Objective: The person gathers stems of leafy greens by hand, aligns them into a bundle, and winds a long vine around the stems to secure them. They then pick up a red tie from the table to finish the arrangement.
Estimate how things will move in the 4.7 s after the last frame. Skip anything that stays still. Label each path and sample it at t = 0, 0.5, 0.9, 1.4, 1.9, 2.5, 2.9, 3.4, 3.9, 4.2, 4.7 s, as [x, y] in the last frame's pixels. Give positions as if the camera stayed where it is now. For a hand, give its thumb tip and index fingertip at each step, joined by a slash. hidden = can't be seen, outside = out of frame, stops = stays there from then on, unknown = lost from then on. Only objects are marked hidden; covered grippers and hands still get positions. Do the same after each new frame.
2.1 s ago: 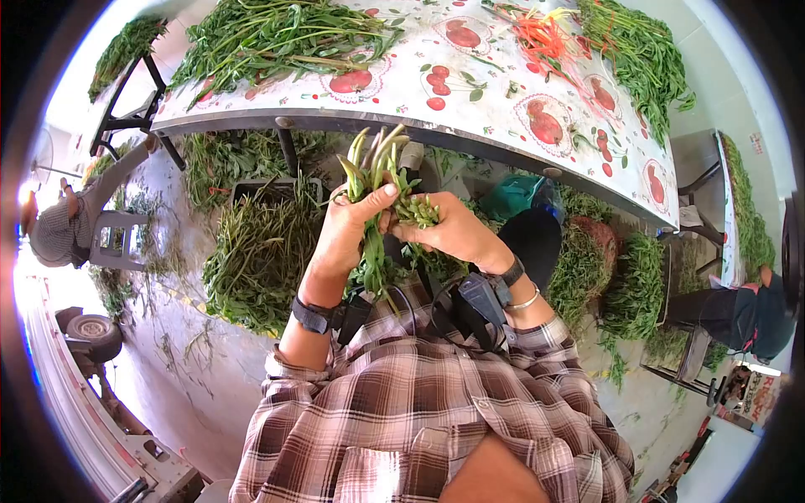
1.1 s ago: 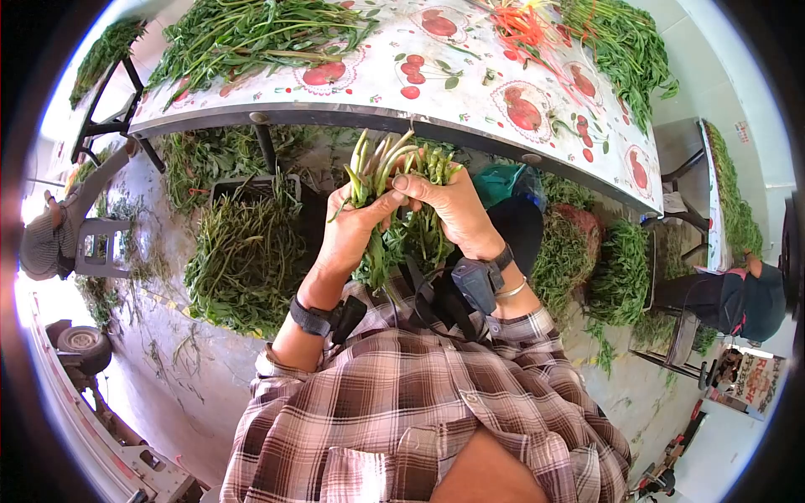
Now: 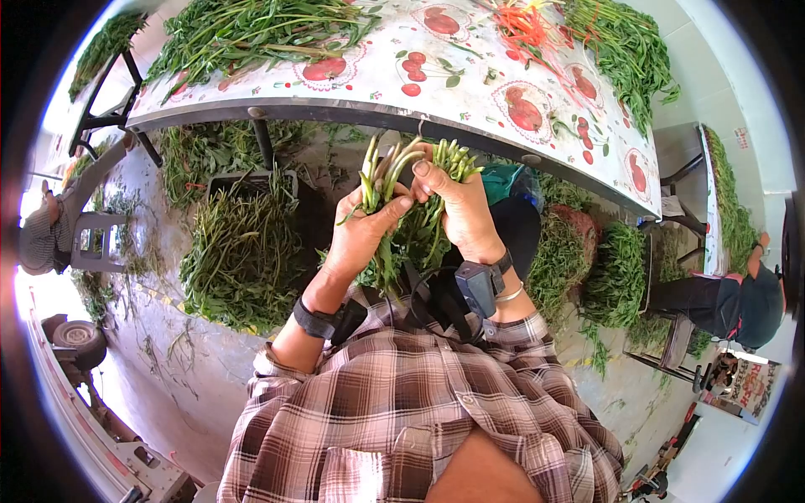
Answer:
small handful of leafy stems: [380, 206] [382, 202] [386, 206] [383, 205] [389, 208] [390, 207] [385, 204] [387, 205] [395, 208] [401, 205] [393, 202]
left hand: [406, 199]/[406, 195] [399, 199]/[401, 175] [403, 196]/[407, 184] [400, 189]/[407, 181] [409, 197]/[417, 184] [408, 198]/[415, 190] [405, 194]/[411, 181] [413, 194]/[420, 186] [419, 202]/[423, 192] [423, 200]/[420, 197] [415, 194]/[412, 176]
right hand: [418, 165]/[413, 158] [400, 183]/[399, 171] [414, 168]/[416, 172] [424, 162]/[417, 159] [436, 154]/[427, 143] [432, 163]/[423, 158] [427, 170]/[418, 158] [417, 178]/[411, 167] [422, 183]/[421, 172] [417, 178]/[414, 166] [421, 170]/[413, 166]

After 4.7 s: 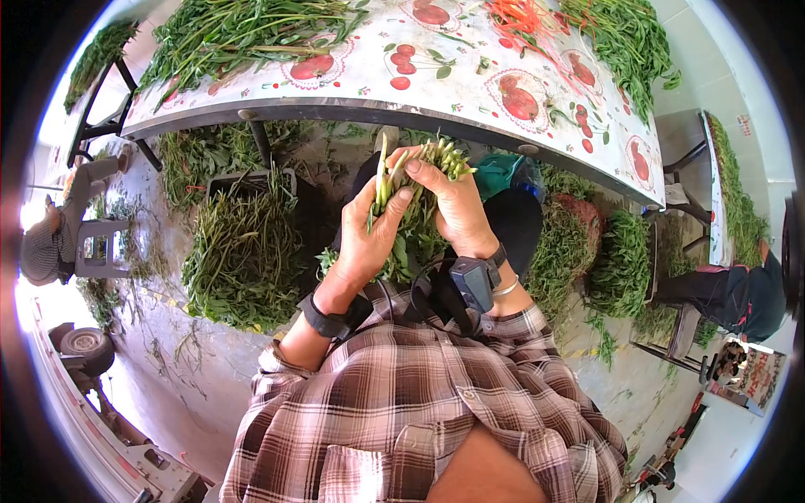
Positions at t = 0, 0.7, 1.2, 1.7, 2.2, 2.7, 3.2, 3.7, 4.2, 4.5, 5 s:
bundle of leafy green stems: [430, 204] [424, 190] [461, 194] [431, 203] [435, 204] [424, 204] [427, 207] [433, 208] stops
small handful of leafy stems: [385, 199] [351, 193] [253, 214] [369, 217] [381, 212] [377, 195] [385, 199] [389, 198] [390, 198] [393, 195] [398, 192]
left hand: [406, 190]/[404, 171] [368, 180]/[379, 167] [185, 182]/[207, 179] [386, 205]/[397, 212] [406, 201]/[414, 214] [385, 197]/[380, 191] [394, 206]/[382, 201] [396, 200]/[391, 207] [395, 208]/[386, 206] [397, 208]/[386, 202] [400, 209]/[394, 211]
right hand: [411, 165]/[403, 161] [432, 147]/[424, 145] [521, 130]/[511, 142] [428, 156]/[424, 162] [412, 167]/[415, 162] [388, 188]/[391, 176] [400, 177]/[402, 177] [418, 166]/[415, 162] [411, 169]/[410, 167] [416, 165]/[416, 166] [423, 160]/[424, 158]

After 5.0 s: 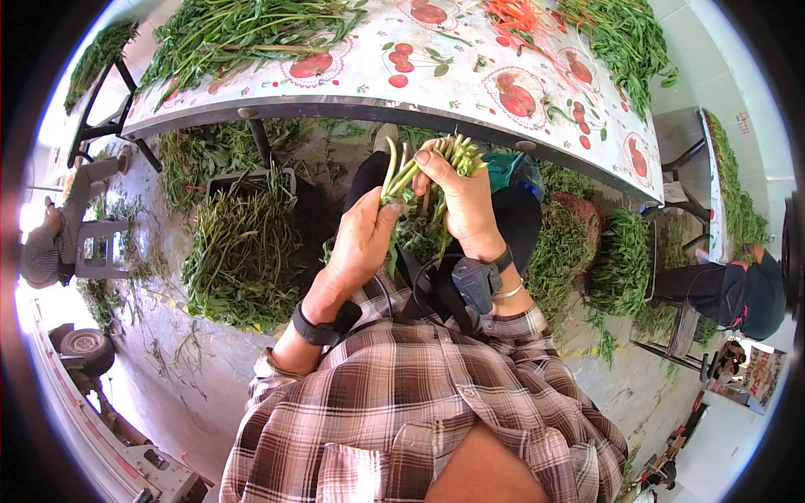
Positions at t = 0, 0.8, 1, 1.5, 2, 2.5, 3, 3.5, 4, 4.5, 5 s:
bundle of leafy green stems: [434, 204] [429, 200] [427, 207] [411, 225] [413, 228] [413, 238] [410, 242] [407, 237] [408, 239] [409, 240] [412, 245]
left hand: [398, 205]/[393, 207] [420, 210]/[411, 198] [417, 213]/[407, 213] [395, 169]/[409, 147] [406, 183]/[422, 158] [420, 196]/[426, 164] [413, 195]/[426, 170] [401, 187]/[413, 164] [395, 190]/[411, 176] [401, 201]/[416, 177] [414, 213]/[424, 177]
right hand: [421, 156]/[422, 154] [406, 174]/[410, 154] [407, 176]/[410, 164] [394, 191]/[395, 182] [394, 195]/[392, 177] [391, 202]/[389, 186] [385, 209]/[386, 192] [382, 215]/[380, 194] [381, 222]/[380, 202] [383, 218]/[383, 204] [386, 214]/[388, 197]

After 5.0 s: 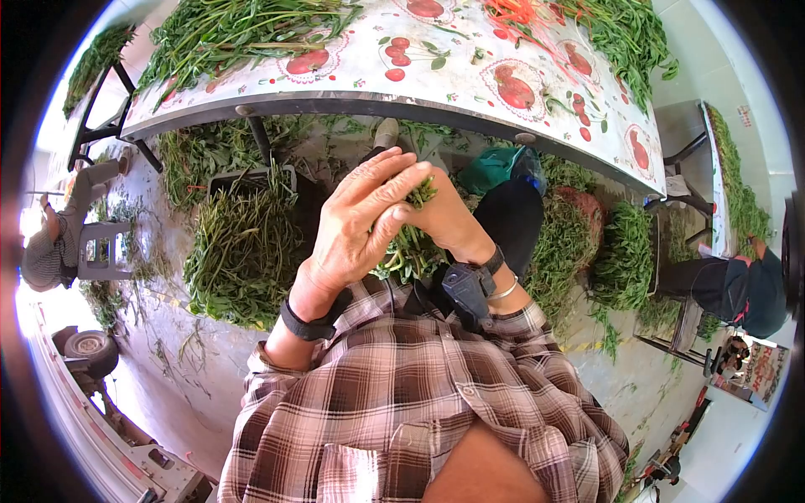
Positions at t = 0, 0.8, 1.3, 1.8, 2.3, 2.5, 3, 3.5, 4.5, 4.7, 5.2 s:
bundle of leafy green stems: [410, 239] [413, 245] [418, 255] [414, 256] [412, 256] [413, 253] [415, 254] [414, 254] [414, 256] [417, 252] [417, 213]
left hand: [411, 206]/[421, 169] [412, 213]/[425, 176] [422, 216]/[435, 179] [405, 206]/[422, 177] [396, 207]/[420, 179] [401, 206]/[423, 174] [406, 207]/[425, 175] [405, 206]/[424, 176] [405, 204]/[421, 179] [412, 209]/[423, 172] [441, 236]/[384, 142]
right hand: [383, 208]/[386, 190] [386, 207]/[386, 193] [388, 205]/[390, 192] [386, 213]/[385, 198] [384, 213]/[381, 198] [386, 209]/[384, 195] [387, 209]/[383, 195] [387, 209]/[386, 196] [386, 213]/[383, 198] [386, 208]/[383, 190] [392, 189]/[392, 184]

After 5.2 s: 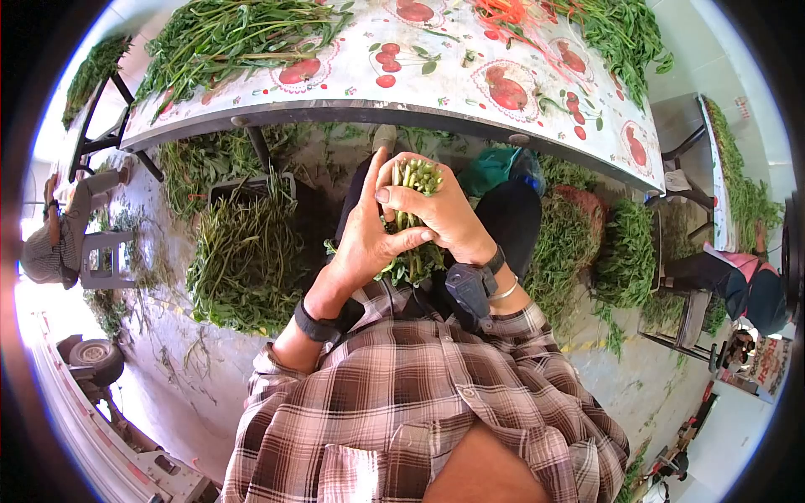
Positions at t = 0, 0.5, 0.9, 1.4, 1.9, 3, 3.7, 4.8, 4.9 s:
bundle of leafy green stems: [410, 219] [407, 217] [417, 203] [420, 207] [411, 220] [411, 215] [404, 218] [431, 207] [434, 203]
long thick green stem: hidden hidden hidden hidden hidden [193, 15] [138, 39] [355, 98] [349, 100]
left hand: [434, 241]/[376, 149] [436, 239]/[411, 160] [419, 229]/[409, 192] [405, 240]/[403, 182] [280, 54]/[293, 36] [149, 41]/[151, 28] [119, 72]/[116, 61] [258, 144]/[256, 128] [253, 150]/[250, 133]
right hand: [383, 196]/[384, 191] [383, 191]/[384, 186] [404, 168]/[403, 165] [436, 150]/[435, 149] [445, 154]/[445, 151] [441, 149]/[443, 148] [433, 152]/[435, 152] [470, 143]/[464, 138] [479, 140]/[473, 133]

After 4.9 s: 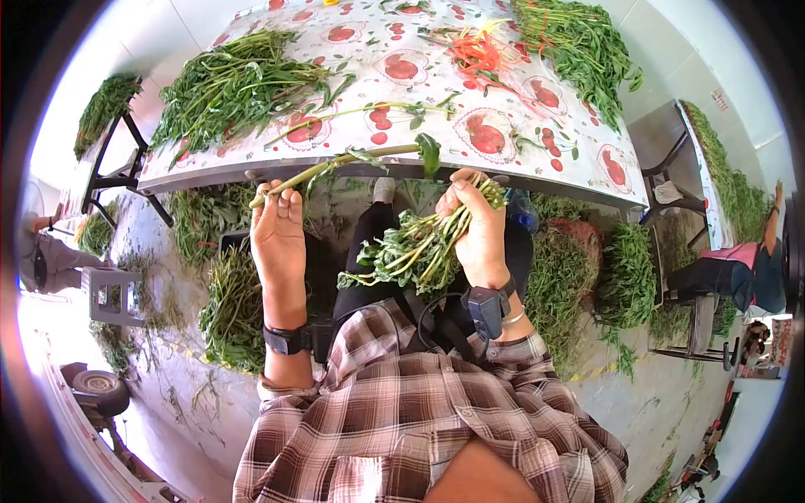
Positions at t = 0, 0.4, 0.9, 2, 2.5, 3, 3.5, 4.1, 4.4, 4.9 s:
bundle of leafy green stems: [425, 243] [417, 252] [415, 254] [422, 243] [438, 240] [430, 252] [428, 262] [441, 238] [435, 243] [430, 247]
long thick green stem: [348, 157] [353, 177] [333, 183] [388, 188] [415, 212] [406, 242] [408, 266] [409, 249] [394, 265] [383, 223]
left hand: [268, 201]/[265, 186] [279, 205]/[275, 188] [249, 200]/[249, 186] [316, 218]/[317, 204] [346, 229]/[351, 261] [416, 201]/[420, 190] [404, 207]/[397, 208] [352, 237]/[357, 204] [396, 281]/[404, 246] [378, 235]/[381, 227]
right hand: [459, 184]/[454, 179] [440, 191]/[436, 186] [441, 193]/[442, 184] [443, 187]/[432, 174] [448, 188]/[448, 184] [422, 215]/[423, 201] [409, 223]/[414, 219] [472, 174]/[469, 175] [459, 177]/[454, 182] [436, 190]/[438, 188]

